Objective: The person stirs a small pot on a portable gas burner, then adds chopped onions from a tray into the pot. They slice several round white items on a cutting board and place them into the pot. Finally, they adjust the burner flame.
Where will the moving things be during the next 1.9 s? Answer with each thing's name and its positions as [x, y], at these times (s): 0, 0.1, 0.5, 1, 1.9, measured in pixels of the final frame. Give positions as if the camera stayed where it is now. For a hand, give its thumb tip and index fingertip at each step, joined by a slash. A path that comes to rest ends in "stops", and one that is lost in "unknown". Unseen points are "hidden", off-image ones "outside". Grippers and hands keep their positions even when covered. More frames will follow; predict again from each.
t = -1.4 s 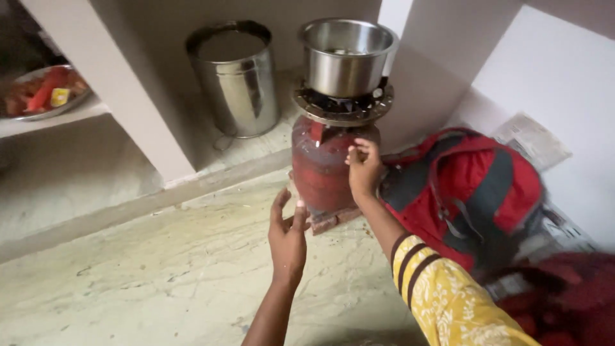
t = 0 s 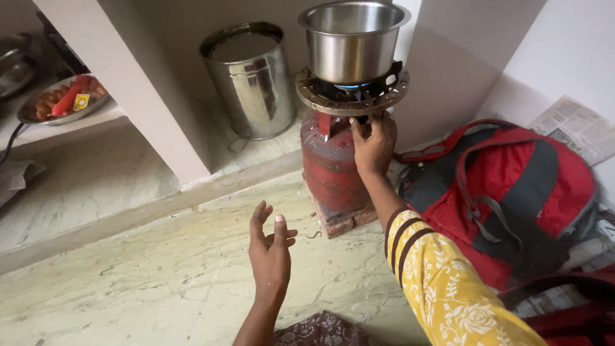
left hand: [279, 215]/[262, 203] [277, 216]/[261, 203] [274, 215]/[257, 202] [270, 214]/[253, 201] [266, 212]/[249, 201]

